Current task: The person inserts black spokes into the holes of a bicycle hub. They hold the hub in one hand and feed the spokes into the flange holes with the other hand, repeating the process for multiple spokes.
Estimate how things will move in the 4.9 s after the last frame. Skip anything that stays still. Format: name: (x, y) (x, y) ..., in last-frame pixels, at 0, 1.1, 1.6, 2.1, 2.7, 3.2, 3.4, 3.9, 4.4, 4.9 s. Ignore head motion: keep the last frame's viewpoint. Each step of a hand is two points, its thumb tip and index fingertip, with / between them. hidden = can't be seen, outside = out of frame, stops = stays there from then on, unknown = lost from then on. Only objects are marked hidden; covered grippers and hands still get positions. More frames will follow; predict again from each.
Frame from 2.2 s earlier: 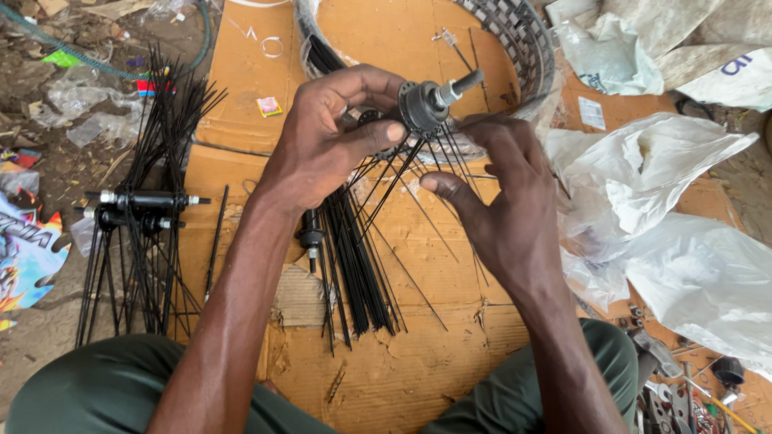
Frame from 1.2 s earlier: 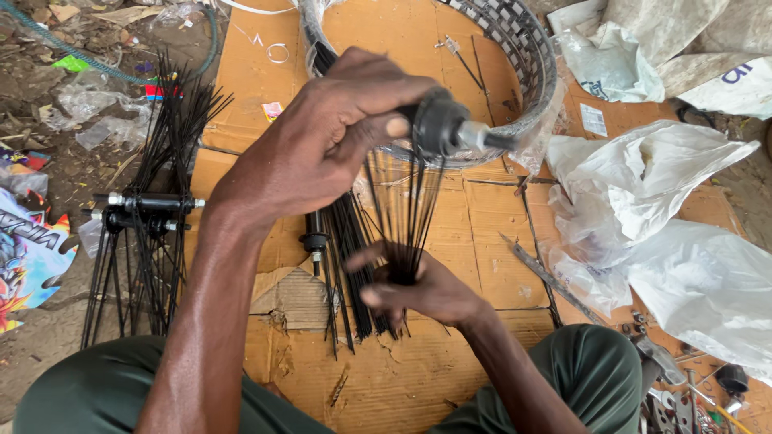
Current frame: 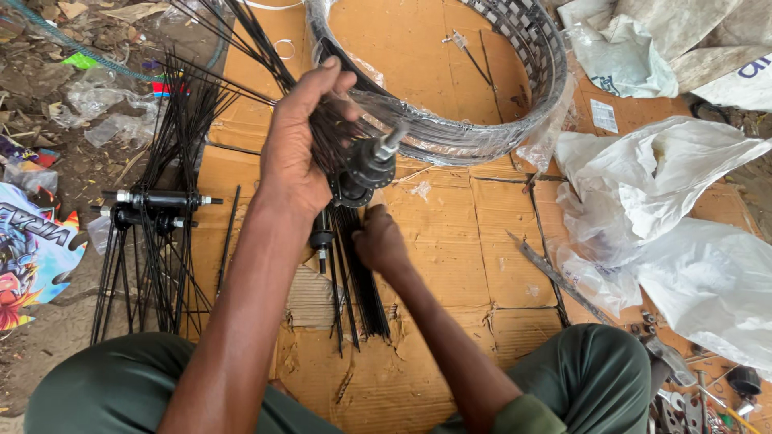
black bicycle hub with spokes: (362, 175) (365, 159) (375, 171) (374, 178) (377, 178) (382, 177) (384, 166) (387, 161) stops
bunch of black spokes: hidden (438, 231) (468, 222) (454, 249) (595, 158) (556, 147) (575, 149) (590, 140) (586, 136) (581, 135)
left hand: (330, 64)/(343, 79) (312, 65)/(330, 79) (328, 68)/(344, 85) (336, 67)/(346, 86) (342, 64)/(354, 88) (345, 63)/(359, 89) (338, 57)/(351, 79) (335, 57)/(351, 80) (334, 57)/(348, 80) (322, 62)/(337, 80)
right hand: (356, 231)/(370, 218) (443, 210)/(445, 202) (456, 215)/(466, 193) (440, 244)/(439, 230) (562, 157)/(584, 122) (510, 166)/(524, 142) (519, 168)/(528, 144) (535, 146)/(558, 124) (534, 137)/(548, 123) (527, 137)/(536, 129)

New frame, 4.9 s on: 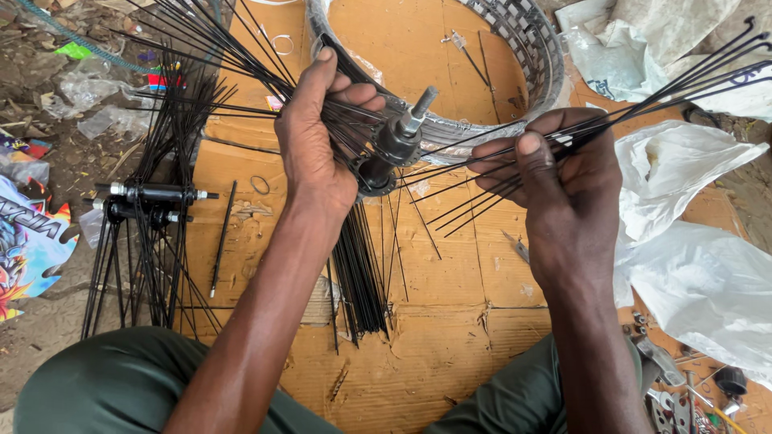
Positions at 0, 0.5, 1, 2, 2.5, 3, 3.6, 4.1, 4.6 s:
black bicycle hub with spokes: (386, 154) (393, 153) (394, 154) (394, 167) (396, 169) (397, 174) (397, 184) (394, 182) (371, 186)
bunch of black spokes: (579, 135) (507, 198) (585, 139) (626, 116) (619, 122) (594, 103) (611, 105) hidden hidden
single black spoke: (423, 222) (423, 222) (423, 222) (423, 222) (423, 222) (423, 222) (423, 222) (423, 222) (438, 246)
left hand: (322, 57)/(336, 75) (326, 61)/(342, 77) (330, 62)/(346, 79) (346, 64)/(362, 84) (351, 67)/(364, 87) (361, 74)/(373, 93) (370, 76)/(379, 100) (366, 71)/(375, 93) (364, 66)/(366, 85)
right hand: (525, 137)/(534, 128) (483, 187)/(482, 181) (518, 151)/(545, 129) (600, 112)/(625, 94) (586, 116)/(603, 100) (546, 113)/(554, 99) (580, 90)/(595, 87) (454, 189)/(458, 171) (415, 227)/(418, 213)

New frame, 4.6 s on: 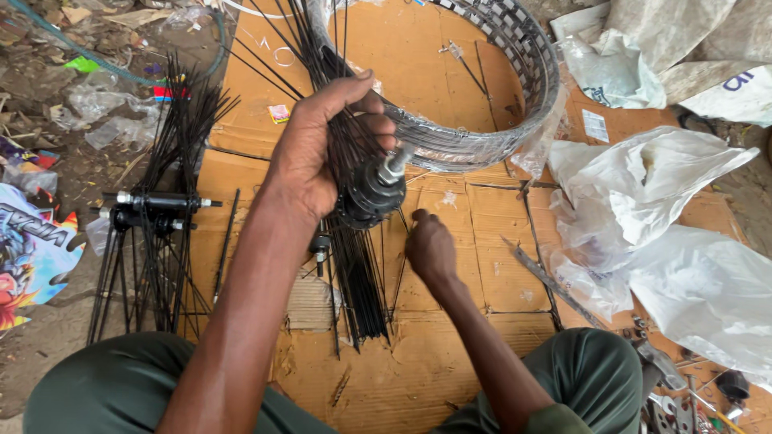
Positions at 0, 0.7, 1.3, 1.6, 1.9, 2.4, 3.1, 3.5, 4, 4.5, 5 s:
black bicycle hub with spokes: (372, 193) (375, 190) (382, 191) (387, 193) (392, 192) (414, 174) (372, 151) (355, 176) (354, 169) (336, 189) (341, 178)
single black spoke: (438, 252) (451, 274) (588, 130) (555, 127) hidden hidden hidden hidden hidden hidden hidden
left hand: (364, 78)/(366, 95) (363, 74)/(368, 96) (371, 80)/(376, 101) (375, 84)/(381, 107) (375, 83)/(380, 104) (368, 35)/(377, 60) (298, 19)/(307, 44) (276, 8)/(291, 41) (298, 45)/(303, 78) (293, 35)/(291, 65) (280, 28)/(290, 71)
right hand: (415, 234)/(418, 219) (436, 232)/(435, 220) (590, 128)/(626, 106) (571, 113)/(597, 101) (469, 154)/(498, 105) (359, 248)/(355, 206) (377, 293)/(362, 257) (445, 258)/(437, 238) (440, 266)/(431, 254) (350, 241)/(365, 228) (424, 219)/(421, 210)

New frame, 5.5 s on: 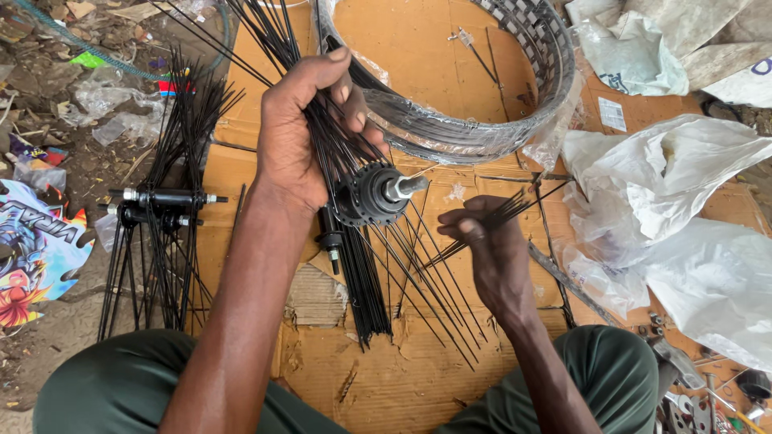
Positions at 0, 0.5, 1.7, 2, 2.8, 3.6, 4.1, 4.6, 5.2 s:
black bicycle hub with spokes: (368, 195) (368, 191) (375, 178) (379, 179) (388, 179) (393, 154) (391, 157) (390, 169) (389, 188)
bunch of black spokes: (482, 227) (627, 131) (619, 104) (611, 103) (599, 85) (592, 149) (586, 160) (562, 199) (598, 123)
left hand: (330, 56)/(335, 92) (327, 67)/(330, 99) (317, 67)/(325, 97) (325, 69)/(332, 99) (333, 72)/(338, 102) (304, 63)/(319, 90) (304, 67)/(319, 95) (318, 60)/(326, 93) (344, 50)/(348, 94)
right hand: (459, 225)/(463, 205) (571, 141)/(587, 98) (612, 83)/(633, 73) (592, 96)/(616, 88) (531, 104)/(535, 84) (532, 157)/(569, 137) (515, 167)/(548, 157) (544, 193)/(541, 187) (545, 118)/(563, 112)

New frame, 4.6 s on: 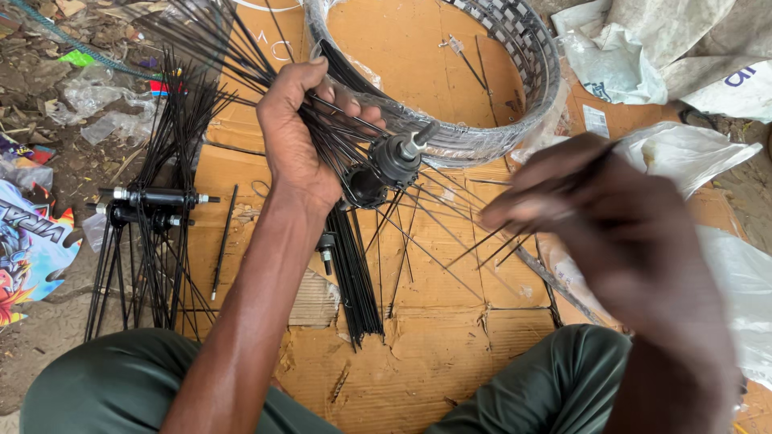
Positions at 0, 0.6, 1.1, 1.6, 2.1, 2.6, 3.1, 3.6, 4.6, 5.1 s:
black bicycle hub with spokes: (382, 170) (382, 188) (384, 188) (386, 175) (392, 181) (389, 176) (386, 174) (388, 176) (424, 178) (424, 136)
bunch of black spokes: (549, 199) (582, 127) (504, 127) (617, 135) (610, 105) (596, 133) (577, 151) (539, 153) hidden hidden
left hand: (313, 63)/(320, 94) (339, 53)/(342, 97) (337, 56)/(339, 99) (323, 52)/(329, 91) (333, 52)/(338, 90) (327, 54)/(331, 95) (320, 54)/(328, 92) (324, 50)/(331, 90) (445, 30)/(419, 73) outside/(480, 15)
right hand: (531, 193)/(529, 187) (532, 122)/(549, 117) (486, 176)/(482, 156) (668, 112)/(682, 86) (575, 89)/(602, 67) (562, 127)/(591, 121) (518, 154)/(553, 149) (450, 206)/(476, 159) (406, 248)/(419, 201) (388, 228)/(378, 152)

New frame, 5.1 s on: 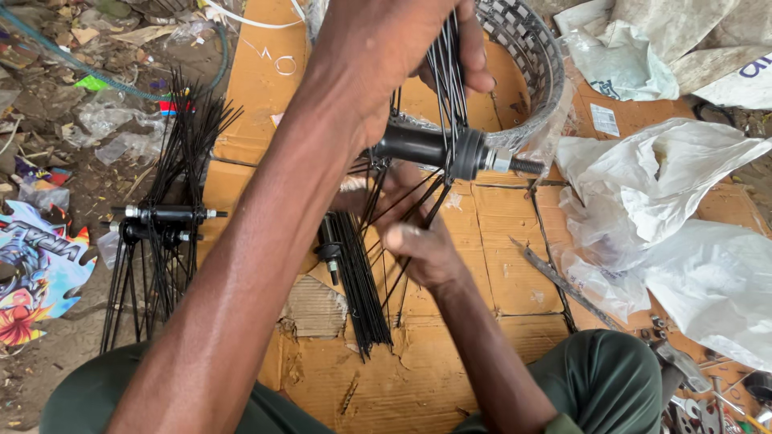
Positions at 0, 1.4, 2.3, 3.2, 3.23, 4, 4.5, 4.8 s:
black bicycle hub with spokes: (422, 146) (254, 134) (159, 198) stops
bare black bicycle hub: (327, 233) (327, 233) (327, 233) (298, 164) (295, 168) (311, 168) (345, 154) (380, 160)
bunch of black spokes: hidden hidden hidden hidden hidden (390, 197) (472, 205) (474, 221)
left hand: outside/(474, 23) (293, 30)/(284, 43) (267, 166)/(271, 166) (321, 152)/(324, 157) (320, 155)/(323, 159) (344, 154)/(343, 163) (375, 155)/(371, 135) (400, 171)/(403, 141)
right hand: (392, 237)/(381, 161) (239, 316)/(234, 302) (393, 230)/(399, 224) (416, 246)/(408, 230) (405, 249)/(398, 234) (394, 208)/(400, 208) (466, 189)/(469, 177) (472, 197)/(475, 182)

